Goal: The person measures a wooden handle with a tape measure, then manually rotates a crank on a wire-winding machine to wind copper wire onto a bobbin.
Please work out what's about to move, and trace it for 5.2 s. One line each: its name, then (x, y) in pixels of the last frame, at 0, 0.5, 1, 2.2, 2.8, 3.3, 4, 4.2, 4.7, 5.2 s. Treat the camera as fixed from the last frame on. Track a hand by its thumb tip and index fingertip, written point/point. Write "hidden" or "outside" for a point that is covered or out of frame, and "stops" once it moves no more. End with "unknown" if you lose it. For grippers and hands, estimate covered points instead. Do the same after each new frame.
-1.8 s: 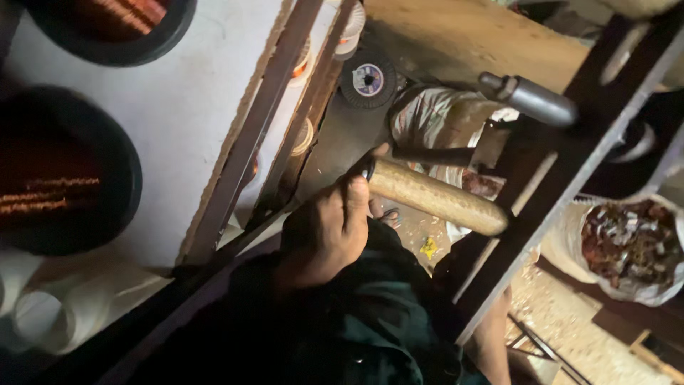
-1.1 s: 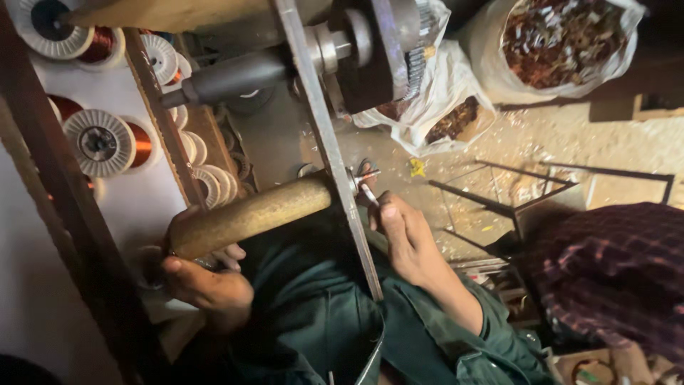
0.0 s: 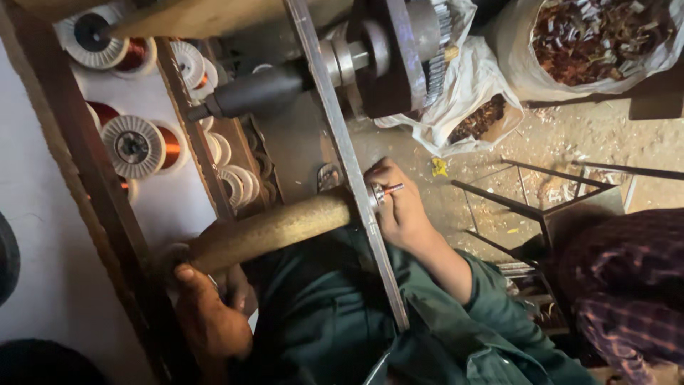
steel open-ended wrench: (379, 196) (403, 208) (379, 208) (414, 216) (424, 203) (409, 203) (394, 221) (413, 198) (447, 148) hidden
steel wrench: (212, 283) (211, 282) (213, 279) (173, 263) (165, 262) (170, 270) (137, 293) (136, 296) (211, 257) (177, 264)
left hand: (178, 273)/(230, 264) (179, 266)/(226, 247) (172, 261)/(213, 226) (246, 269)/(216, 232) (237, 268)/(205, 233) (241, 272)/(213, 233) (189, 272)/(180, 269) (188, 266)/(179, 261) (197, 246)/(207, 216) (174, 277)/(162, 240)
right hand: (377, 187)/(369, 186) (410, 218)/(394, 221) (381, 217)/(381, 218) (371, 201)/(363, 181) (379, 224)/(401, 153) (371, 236)/(376, 166) (405, 185)/(381, 176) (412, 183)/(387, 189) (441, 157)/(431, 146) (404, 189)/(396, 176)

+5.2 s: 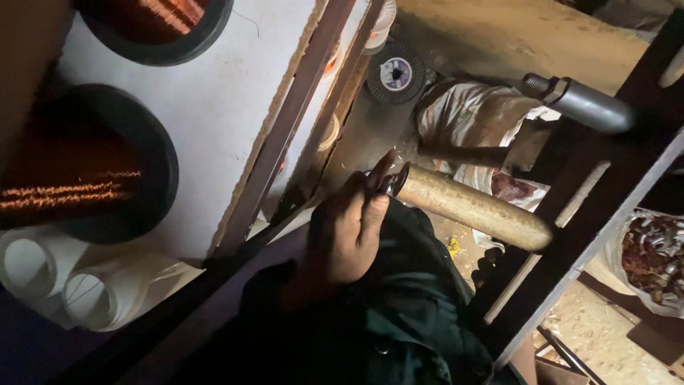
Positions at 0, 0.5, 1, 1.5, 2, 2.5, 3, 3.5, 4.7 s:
steel open-ended wrench: hidden hidden hidden (480, 242) (492, 241) (520, 290) (552, 345) (483, 255) (552, 300)
steel wrench: (388, 186) (389, 185) (350, 184) (315, 183) (310, 180) (317, 187) (306, 185) (316, 183) (279, 201)
left hand: (381, 194)/(390, 159) (383, 197)/(385, 205) (365, 190)/(369, 229) (351, 187)/(346, 221) (350, 190)/(339, 190) (348, 197)/(342, 218) (339, 196)/(336, 189) (359, 193)/(353, 216) (318, 202)/(312, 184)
right hand: (502, 261)/(495, 246) (486, 251)/(473, 239) (482, 249)/(463, 239) (491, 253)/(468, 231) (505, 243)/(479, 238) (537, 292)/(514, 309) (553, 328)/(533, 316) (497, 267)/(478, 257) (545, 316)/(545, 301)

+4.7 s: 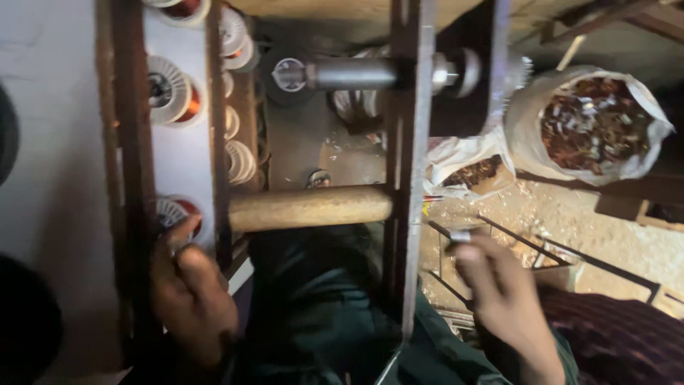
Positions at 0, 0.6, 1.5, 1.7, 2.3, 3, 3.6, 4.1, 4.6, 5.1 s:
steel open-ended wrench: (462, 238) (116, 201) outside stops
steel wrench: (176, 255) (33, 199) outside stops
green and white tape measure: hidden hidden (532, 11) (532, 11) (532, 11) (539, 172) (431, 240) (404, 136) (379, 210) (375, 226)
slotted metal winding arm with wooden handles: (411, 107) (411, 107) (357, 71) (355, 78) (315, 31) (441, 48) stops
left hand: (191, 247)/(189, 229) (23, 218)/(37, 209) (190, 261)/(172, 240) (241, 254)/(203, 231) (297, 177)/(271, 142) (598, 178)/(636, 175) (470, 326)/(503, 332) (438, 260)/(479, 206) (429, 199)/(478, 189) (413, 215)/(479, 200)
right hand: (458, 257)/(456, 242) (440, 333)/(485, 260) (332, 257)/(345, 235) (332, 249)/(342, 231) (507, 26)/(537, 17) (419, 323)/(431, 304) (398, 293)/(388, 288) (366, 287)/(379, 257) (399, 253)/(398, 232) (416, 271)/(363, 230)

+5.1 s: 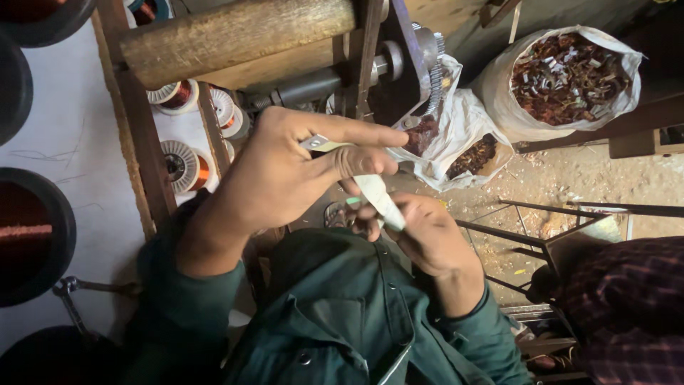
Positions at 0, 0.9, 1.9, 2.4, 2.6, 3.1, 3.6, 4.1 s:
green and white tape measure: (374, 192) (402, 189) (401, 168) (407, 182) (410, 171) (408, 199) (406, 199) (412, 195)
left hand: (376, 157)/(404, 133) (387, 191)/(396, 168) (378, 190)/(394, 164) (394, 182)/(390, 166) (394, 194)/(405, 174) (401, 207)/(424, 169) (414, 204)/(421, 186) (409, 197)/(415, 182)
right hand: (414, 213)/(372, 205) (413, 193)/(402, 185) (406, 183)/(414, 184) (426, 179)/(429, 182) (417, 188)/(423, 189) (422, 189)/(414, 183) (426, 205)/(426, 196) (418, 210)/(418, 196)

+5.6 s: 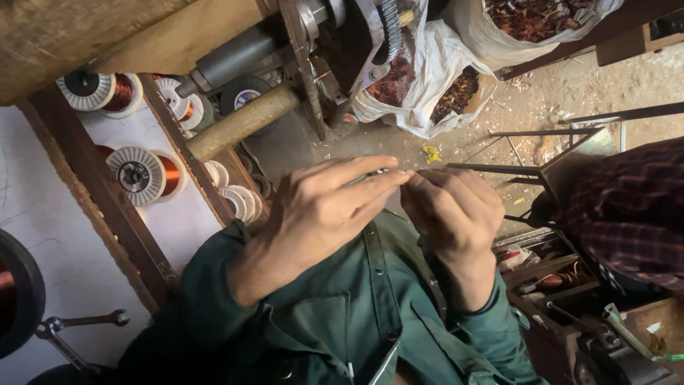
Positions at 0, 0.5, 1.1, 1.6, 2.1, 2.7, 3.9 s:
green and white tape measure: (385, 172) (385, 176) (395, 150) (402, 143) (385, 169) (386, 165) (397, 150)
left hand: (389, 188)/(400, 170) (379, 180)/(382, 163) (373, 154)/(376, 137) (394, 159)/(395, 141) (386, 175)/(385, 149) (373, 153)/(376, 147) (386, 154)/(389, 138)
right hand: (406, 182)/(415, 175) (410, 179)/(416, 169) (409, 170)/(439, 166) (393, 169)/(389, 161) (394, 185)/(386, 187) (416, 175)/(406, 186) (406, 175)/(410, 161)

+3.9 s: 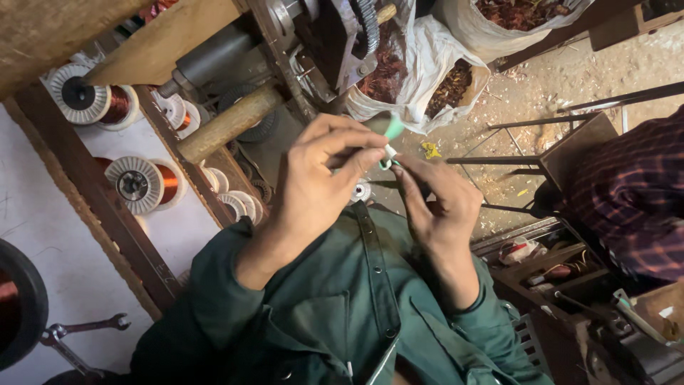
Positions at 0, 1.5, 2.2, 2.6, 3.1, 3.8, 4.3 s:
green and white tape measure: (389, 148) (370, 138) (380, 131) (395, 148) (388, 153) (385, 156) (369, 144)
left hand: (377, 152)/(378, 136) (377, 159)/(370, 143) (381, 152)/(376, 131) (377, 140)/(382, 134) (369, 145)/(364, 136) (361, 141)/(354, 134) (352, 141)/(347, 130)
right hand: (400, 172)/(403, 158) (386, 157)/(399, 143) (393, 151)/(403, 140) (418, 154)/(415, 150) (399, 159)/(404, 157) (428, 154)/(423, 153) (385, 157)/(393, 150)

